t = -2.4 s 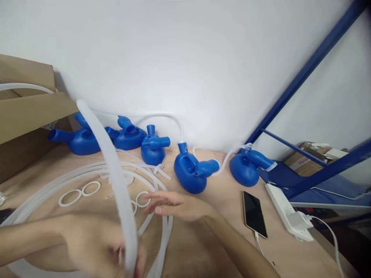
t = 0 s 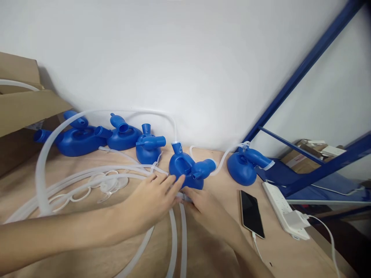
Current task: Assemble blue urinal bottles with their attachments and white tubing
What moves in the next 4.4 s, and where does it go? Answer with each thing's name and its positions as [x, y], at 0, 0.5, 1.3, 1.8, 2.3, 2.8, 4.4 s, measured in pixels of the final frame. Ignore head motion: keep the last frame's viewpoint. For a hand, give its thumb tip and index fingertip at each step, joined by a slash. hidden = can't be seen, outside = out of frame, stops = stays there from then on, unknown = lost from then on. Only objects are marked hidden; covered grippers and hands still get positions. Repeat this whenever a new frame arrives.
blue urinal bottle: [184, 170] [187, 175] [187, 175] [188, 175] [188, 175] [188, 177] [200, 186]
blue funnel attachment: [203, 168] [201, 170] [199, 172] [199, 174] [200, 170] [199, 170] [224, 173]
white corrugated tube: [49, 143] [41, 149] [52, 147] [67, 147] [71, 152] [66, 156] hidden
left hand: [180, 197]/[181, 195] [182, 174]/[178, 180] [182, 179]/[179, 177] [186, 181]/[184, 176] [190, 187]/[193, 186] [183, 175]/[181, 184] unknown
right hand: [182, 196]/[177, 196] [201, 180]/[201, 160] [193, 182]/[195, 163] [191, 185]/[191, 164] [192, 180]/[193, 160] [191, 180]/[192, 160] [217, 177]/[214, 164]

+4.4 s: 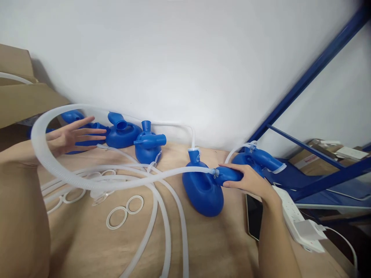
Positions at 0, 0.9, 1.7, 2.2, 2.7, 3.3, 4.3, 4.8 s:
blue urinal bottle: [202, 189] [192, 187] [198, 194] [224, 189] [230, 189] stops
blue funnel attachment: [229, 175] [213, 166] [205, 166] [241, 166] [251, 171] stops
white corrugated tube: hidden [100, 212] [181, 237] [231, 248] [184, 237] stops
blue urinal bottle: [148, 153] [148, 153] [148, 153] [148, 153] [148, 153] [147, 152] [162, 155] [166, 157]
blue funnel attachment: [152, 141] [152, 141] [152, 141] [152, 141] [152, 141] [151, 140] [180, 146] [185, 146]
right hand: [221, 180]/[217, 165] [211, 167]/[210, 151] [200, 164]/[211, 164] [236, 160]/[239, 152] [193, 212]/[185, 182] [173, 204]/[177, 196] unknown

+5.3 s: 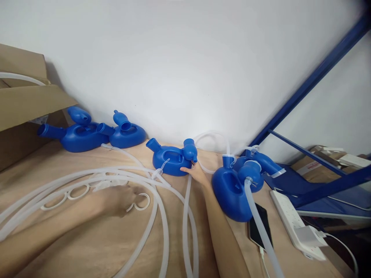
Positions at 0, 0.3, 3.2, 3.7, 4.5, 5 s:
blue funnel attachment: [190, 149] [190, 149] [184, 144] [159, 145] [165, 144] [171, 147]
larger white ring: [125, 205] [141, 158] [155, 172] [140, 145] [147, 145] [163, 155]
smaller white ring: [142, 201] [142, 201] [148, 142] hidden hidden [148, 142]
left hand: [118, 210]/[139, 204] [147, 163]/[152, 160] [156, 157]/[167, 155] [143, 138]/[154, 132] [158, 150]/[157, 125] [168, 160]/[167, 142]
right hand: [187, 158]/[187, 154] [186, 159]/[186, 155] [194, 138]/[187, 139] [163, 144]/[166, 136] [172, 137]/[172, 134] [181, 143]/[175, 144]

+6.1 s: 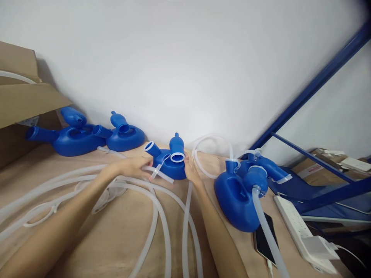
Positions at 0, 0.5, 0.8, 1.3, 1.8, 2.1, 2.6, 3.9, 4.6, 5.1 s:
white corrugated tube with cap: [64, 177] [40, 161] [59, 168] [69, 182] [68, 182] [64, 166] [69, 167] [72, 164] [60, 168] [70, 172]
left hand: [153, 177]/[150, 169] [126, 146]/[130, 134] [145, 157]/[150, 143] [157, 156]/[153, 141] [157, 154]/[155, 142] [160, 155]/[158, 142] [163, 155]/[161, 153] [159, 156]/[163, 155] [147, 154]/[151, 147] [148, 154]/[152, 146]

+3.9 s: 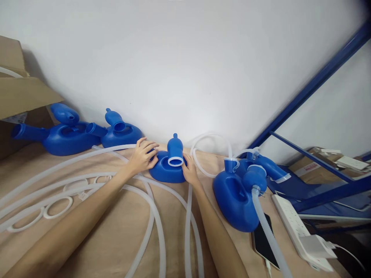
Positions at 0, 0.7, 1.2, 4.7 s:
blue urinal bottle: [168, 168] [167, 169] [167, 169] [152, 161]
blue funnel attachment: [175, 150] [176, 150] [177, 151] [156, 134]
larger white ring: [176, 161] [177, 161] [178, 163] [146, 137]
white corrugated tube with cap: [61, 165] [48, 169] [59, 174] [34, 127]
left hand: [157, 155]/[161, 155] [144, 154]/[149, 146] [145, 153]/[149, 145] unknown

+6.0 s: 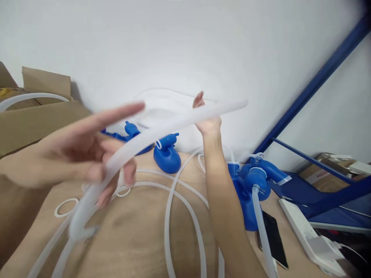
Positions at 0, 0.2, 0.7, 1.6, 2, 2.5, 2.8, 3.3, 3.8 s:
blue funnel attachment: [168, 141] [168, 141] [168, 141] [168, 141] [157, 151] [172, 157] [179, 156] [187, 150] [186, 159]
white corrugated tube with cap: [191, 117] [164, 57] [102, 85] [117, 87] [129, 104] [160, 92] [164, 95] [180, 108] [158, 96]
left hand: [105, 172]/[123, 108] [147, 124]/[151, 99] [165, 131]/[168, 125] [168, 147]/[167, 134] [155, 158]/[159, 144] [168, 165]/[176, 148] [175, 164]/[182, 146] [181, 151]/[197, 148] [184, 160]/[188, 152]
right hand: [212, 100]/[211, 99] [183, 126]/[179, 129] [166, 151]/[172, 142] [170, 149]/[168, 150] [184, 141]/[181, 147] [212, 141]/[209, 146] [216, 140]/[213, 152] [224, 140]/[223, 150] [239, 135]/[227, 149]

